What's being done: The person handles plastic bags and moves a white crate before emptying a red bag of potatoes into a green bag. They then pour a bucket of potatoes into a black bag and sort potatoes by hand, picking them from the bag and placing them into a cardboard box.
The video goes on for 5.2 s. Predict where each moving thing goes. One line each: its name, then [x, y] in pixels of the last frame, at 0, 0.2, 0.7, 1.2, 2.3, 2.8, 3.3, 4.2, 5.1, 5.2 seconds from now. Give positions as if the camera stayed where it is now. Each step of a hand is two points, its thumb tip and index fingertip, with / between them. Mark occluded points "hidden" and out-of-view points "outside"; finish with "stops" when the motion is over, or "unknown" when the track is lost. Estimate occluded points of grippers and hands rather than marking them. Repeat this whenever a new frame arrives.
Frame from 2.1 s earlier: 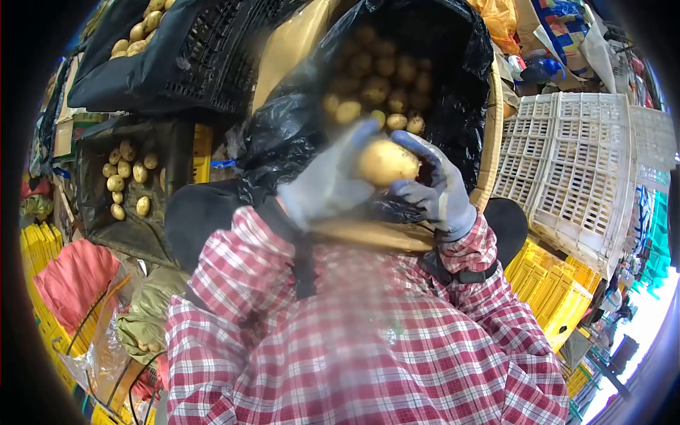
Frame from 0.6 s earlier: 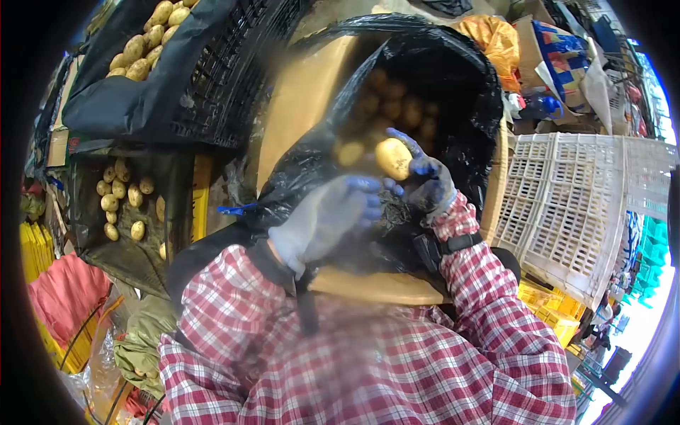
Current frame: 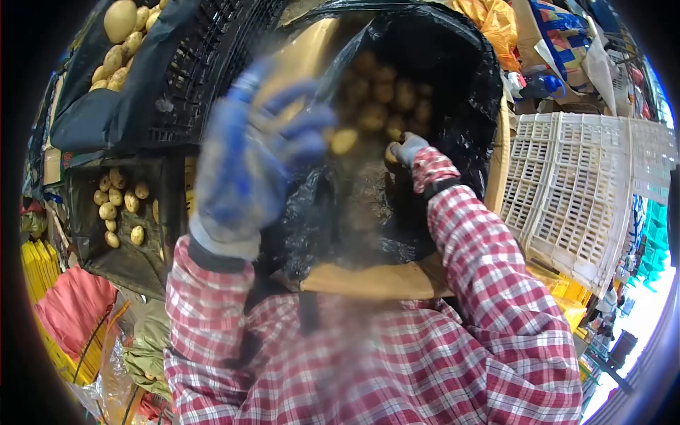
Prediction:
rough brown potato: [393, 153] [390, 152] [393, 167] [402, 218] [274, 346] hidden hidden hidden hidden hidden
long yellow potato: hidden hidden hidden hidden hidden hidden hidden hidden [396, 143] [413, 148]
left hand: [244, 129]/[277, 71] [319, 164]/[353, 136] [402, 209]/[412, 159] [422, 239]/[417, 194] [298, 373]/[248, 304] unknown
right hand: [393, 141]/[405, 137] [378, 153]/[387, 145] [410, 192]/[389, 145] [418, 246]/[386, 185] [383, 248]/[385, 200] [333, 251]/[325, 218] [348, 241]/[340, 222] [378, 202]/[381, 193] [375, 162]/[384, 120] [397, 175]/[412, 121]

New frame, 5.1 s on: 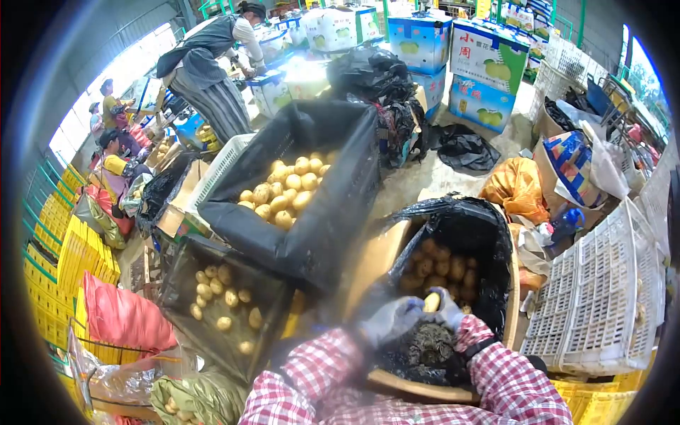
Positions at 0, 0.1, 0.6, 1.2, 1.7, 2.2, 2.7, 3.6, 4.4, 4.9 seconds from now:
long yellow potato: [431, 304] [441, 305] [440, 341] [442, 341] [445, 335] [442, 338] [440, 337] [435, 338] [281, 212] [281, 212]
small yellow potato: hidden hidden hidden hidden hidden hidden hidden hidden [403, 301] [416, 287]
left hand: [421, 313]/[423, 305] [422, 311]/[422, 305] [439, 346]/[447, 341] [432, 330]/[440, 333] [428, 328]/[435, 318] [427, 327]/[435, 321] [437, 331]/[441, 330] [436, 339]/[437, 323] [375, 274]/[383, 270] [372, 266]/[378, 265]
right hand: [421, 319]/[430, 291] [430, 323]/[442, 288] [438, 355]/[448, 327] [442, 355]/[449, 327] [449, 346]/[456, 322] [448, 344]/[450, 327] [440, 352]/[450, 324] [450, 342]/[452, 327] [415, 300]/[420, 294] [424, 277]/[411, 281]

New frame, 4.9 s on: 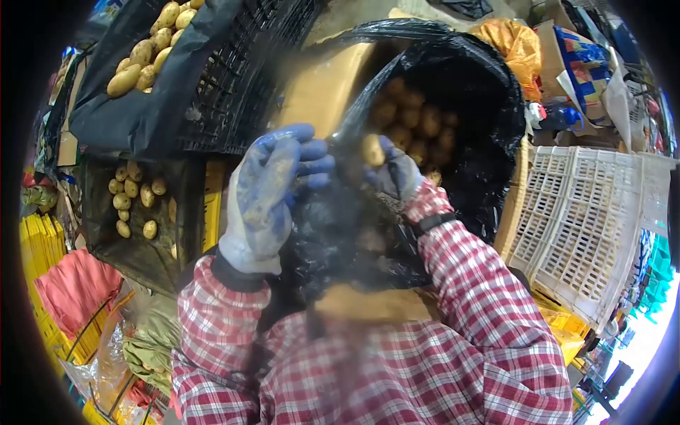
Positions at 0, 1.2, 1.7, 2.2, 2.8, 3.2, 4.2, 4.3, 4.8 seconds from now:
small yellow potato: [373, 150] [147, 370] hidden hidden hidden hidden hidden hidden hidden
green woven sack: [151, 342] [151, 342] [156, 343] [155, 363] [156, 353] [139, 366] [158, 353] stops
dark-spotted oblong potato: hidden hidden hidden hidden hidden hidden [431, 171] [427, 172] [421, 211]
left hand: [287, 143]/[304, 132] [157, 374]/[152, 370] [172, 372]/[160, 376] [150, 401]/[142, 403] [143, 354]/[144, 347] [135, 346]/[134, 344] [375, 253]/[393, 221] [378, 251]/[396, 220] [406, 232]/[402, 195]
right hand: [384, 136]/[364, 139] [401, 252]/[386, 249] [398, 261]/[381, 269] [398, 258]/[383, 263] [395, 264]/[382, 265] [399, 251]/[391, 244] [417, 174]/[433, 169] [412, 179]/[427, 173] [435, 242]/[440, 176]

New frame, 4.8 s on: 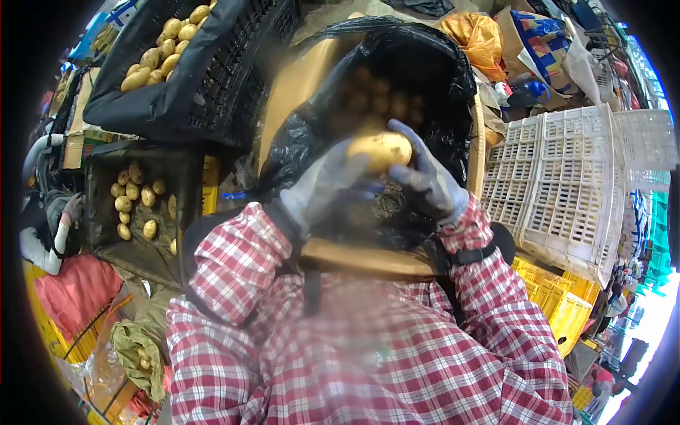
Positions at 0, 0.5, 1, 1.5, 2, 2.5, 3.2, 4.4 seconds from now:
dark-spotted oblong potato: [379, 151] [376, 209] [391, 206] [397, 198] [388, 206] [142, 326] hidden hidden
left hand: [365, 160]/[365, 144] [383, 225]/[367, 181] [345, 171]/[352, 162] [383, 221]/[383, 173] [372, 188]/[392, 207] [146, 360]/[126, 292] unknown
right hand: [393, 171]/[393, 128] [389, 236]/[392, 182] [397, 222]/[405, 181] [407, 210]/[410, 175] [392, 223]/[397, 181] [416, 216]/[404, 194] [414, 211]/[402, 193] [385, 136]/[392, 115]

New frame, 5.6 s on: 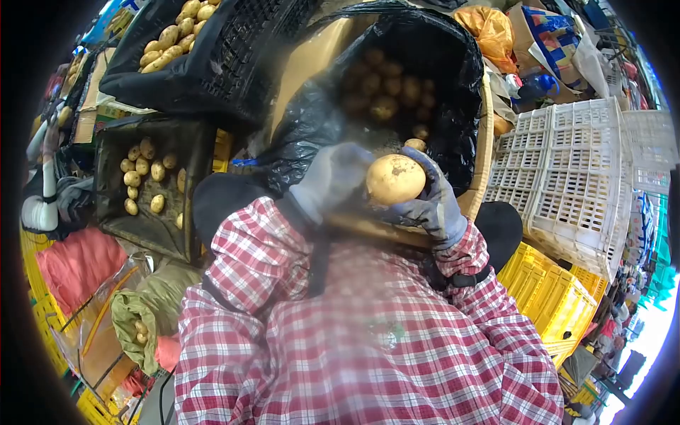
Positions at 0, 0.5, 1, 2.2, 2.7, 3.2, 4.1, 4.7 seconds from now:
large round potato: [395, 178] [397, 171] [399, 163] [138, 156] hidden hidden hidden hidden
round golden potato: [414, 146] [414, 146] [414, 146] [414, 146] [416, 131] [392, 143] [370, 187] [158, 15]
left hand: [366, 171]/[375, 161] [386, 156]/[394, 152] [380, 153]/[384, 140] [151, 166]/[136, 150] [157, 175]/[153, 166] [376, 148]/[385, 137] [372, 175]/[377, 152] [281, 80]/[311, 59]
right hand: [397, 211]/[405, 150] [394, 201]/[408, 147] [400, 189]/[416, 140] [424, 104]/[428, 100] [401, 154]/[406, 141] [394, 173]/[393, 115] [386, 197]/[390, 150] [433, 99]/[433, 94]

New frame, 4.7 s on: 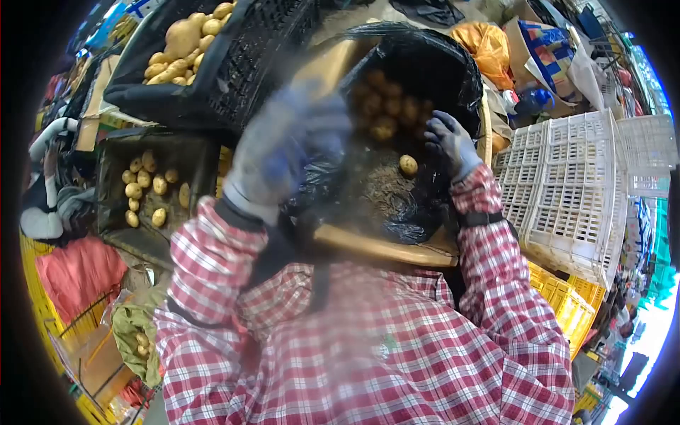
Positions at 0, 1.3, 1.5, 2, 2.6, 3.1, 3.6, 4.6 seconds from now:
small round potato: [408, 165] [369, 197] [190, 154] hidden hidden hidden hidden hidden
large oblong potato: hidden hidden hidden hidden hidden [411, 109] [407, 177] [398, 219]
left hand: [295, 107]/[320, 85] [348, 176]/[374, 176] [163, 163]/[214, 135] [375, 188]/[379, 165] [382, 177]/[384, 165] [379, 170]/[381, 151] [397, 192]/[394, 150] [371, 189]/[382, 194]
right hand: [432, 120]/[432, 114] [368, 229]/[367, 167] [383, 206]/[379, 166] [380, 150]/[392, 136] [401, 151]/[404, 146] [417, 103]/[415, 102] [407, 204]/[429, 147] [404, 249]/[410, 189]

